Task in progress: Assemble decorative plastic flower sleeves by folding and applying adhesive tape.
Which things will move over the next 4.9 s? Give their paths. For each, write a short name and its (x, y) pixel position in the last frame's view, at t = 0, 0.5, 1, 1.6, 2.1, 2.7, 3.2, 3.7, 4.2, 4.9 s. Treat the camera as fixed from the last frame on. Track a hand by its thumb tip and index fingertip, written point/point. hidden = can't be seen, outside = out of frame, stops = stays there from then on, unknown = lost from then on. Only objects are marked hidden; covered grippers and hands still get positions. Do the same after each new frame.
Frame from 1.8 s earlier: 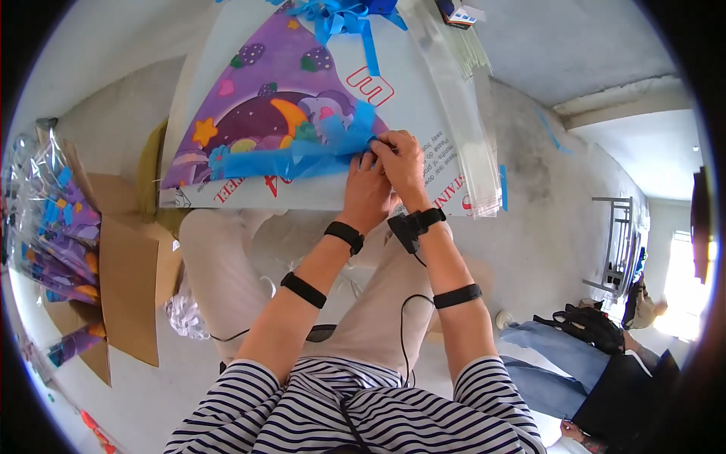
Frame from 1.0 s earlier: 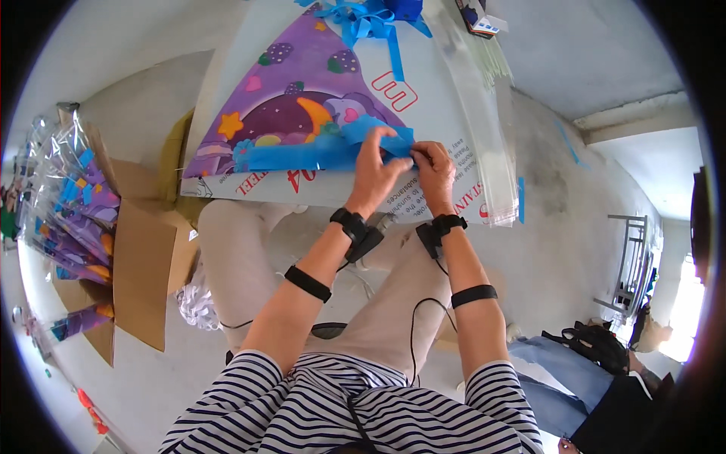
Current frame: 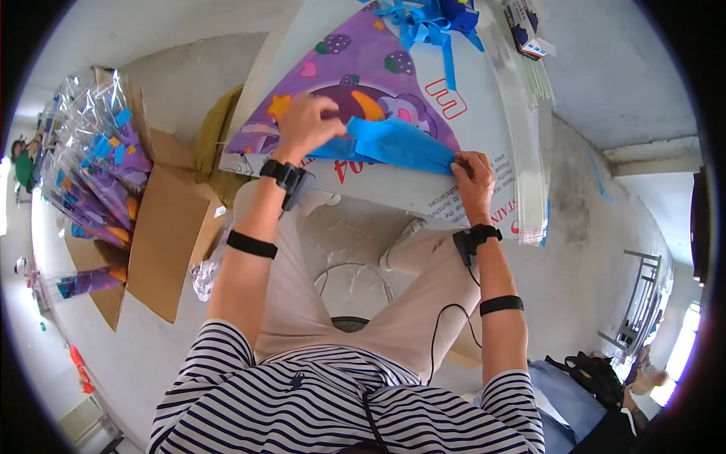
left hand: (345, 124)/(342, 109) (370, 135)/(370, 118) (369, 117)/(363, 108) (349, 147)/(345, 130) (350, 143)/(351, 134) (341, 157)/(341, 157) (329, 158)/(334, 151) (329, 142)/(333, 137) (331, 142)/(330, 140) (336, 124)/(334, 122)
right hand: (456, 166)/(459, 155) (454, 167)/(458, 156) (454, 167)/(457, 156) (455, 168)/(458, 156) (451, 171)/(456, 157) (450, 177)/(453, 158) (451, 178)/(452, 160) (451, 175)/(452, 159) (459, 159)/(456, 152) (455, 144)/(457, 140)

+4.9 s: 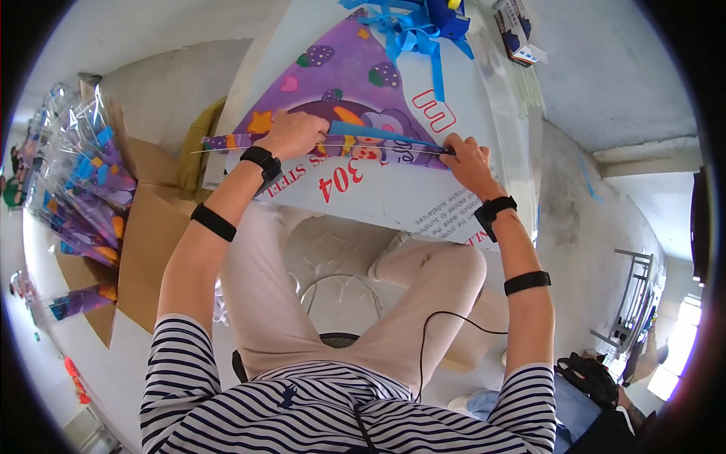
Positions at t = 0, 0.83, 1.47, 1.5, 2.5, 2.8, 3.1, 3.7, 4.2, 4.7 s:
left hand: (320, 139)/(319, 136) (327, 129)/(328, 126) (322, 124)/(333, 116) (323, 125)/(334, 117) (337, 136)/(344, 130) (347, 153)/(356, 134) (347, 155)/(356, 134) (346, 157)/(355, 134) (251, 160)/(239, 125) (253, 122)/(252, 117)
right hand: (443, 157)/(445, 152) (444, 163)/(444, 156) (442, 160)/(443, 156) (442, 160)/(443, 156) (441, 159)/(442, 155) (446, 161)/(448, 156) (467, 168)/(469, 163) (363, 175)/(382, 134) (367, 175)/(375, 139) (362, 174)/(371, 138)

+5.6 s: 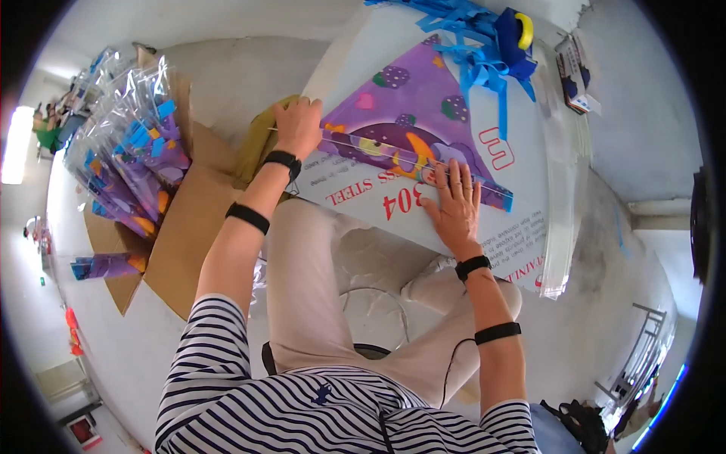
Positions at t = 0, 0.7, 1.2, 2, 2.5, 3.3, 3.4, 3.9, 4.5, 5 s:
left hand: (313, 126)/(318, 119) (345, 165)/(332, 126) (430, 212)/(429, 167) (434, 226)/(434, 168) (428, 208)/(431, 174) (360, 99)/(354, 96) (359, 100)/(352, 98) (364, 96)/(350, 97) (358, 103)/(346, 101) (368, 93)/(358, 82)

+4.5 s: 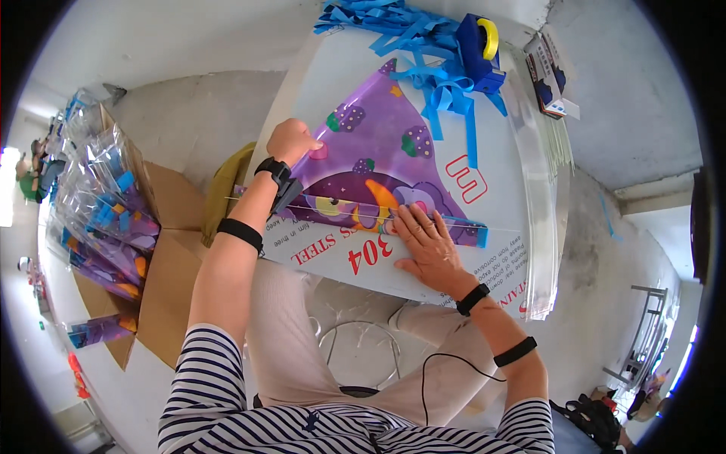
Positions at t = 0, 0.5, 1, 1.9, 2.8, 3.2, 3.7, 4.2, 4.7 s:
purple printed plastic sheet with blue ribbon tails: (363, 179) (363, 180) (361, 179) (358, 185) (363, 191) (355, 188) (367, 192) (375, 193) (375, 192)
left hand: (317, 146)/(304, 145) (324, 135)/(312, 124) (394, 254)/(394, 217) (407, 262)/(401, 222) (405, 258)/(400, 220) (400, 254)/(398, 220) (396, 252)/(394, 218) (391, 249)/(393, 219) (389, 248)/(392, 215)

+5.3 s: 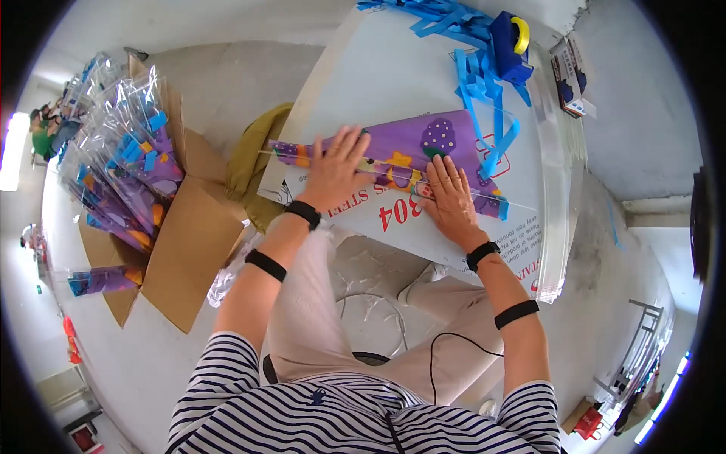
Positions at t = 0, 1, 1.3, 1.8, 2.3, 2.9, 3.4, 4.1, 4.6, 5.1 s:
left hand: (375, 181)/(371, 137) (429, 190)/(427, 166) (436, 194)/(438, 157) unknown
right hand: (421, 201)/(430, 165) (413, 165)/(408, 140) (453, 125)/(458, 105) (580, 119)/(584, 129) (426, 213)/(446, 177) (422, 212)/(445, 172) (436, 201)/(453, 172) (462, 139)/(462, 131) (459, 193)/(465, 165) (483, 165)/(484, 156)

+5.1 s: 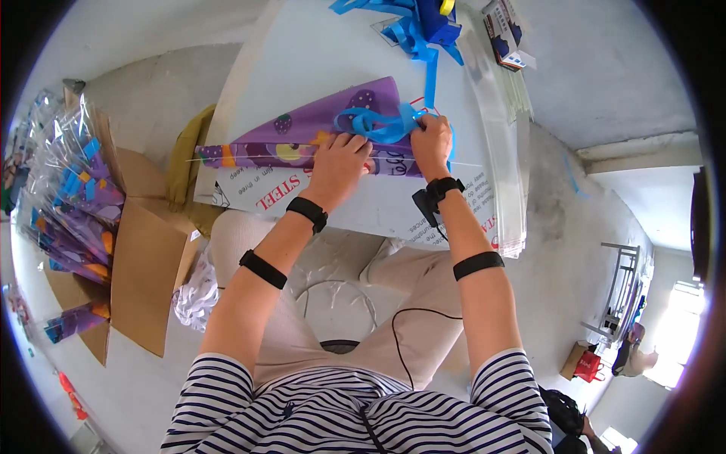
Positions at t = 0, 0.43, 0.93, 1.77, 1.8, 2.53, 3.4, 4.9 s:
left hand: (366, 167)/(368, 149) (367, 168)/(368, 154) (364, 164)/(367, 151) (238, 69)/(258, 79) (216, 72)/(237, 80) (336, 155)/(331, 144) (298, 216)/(293, 210) (351, 194)/(337, 158)
right hand: (419, 130)/(418, 121) (396, 148)/(394, 141) (372, 171)/(382, 140) (369, 170)/(375, 139) stops

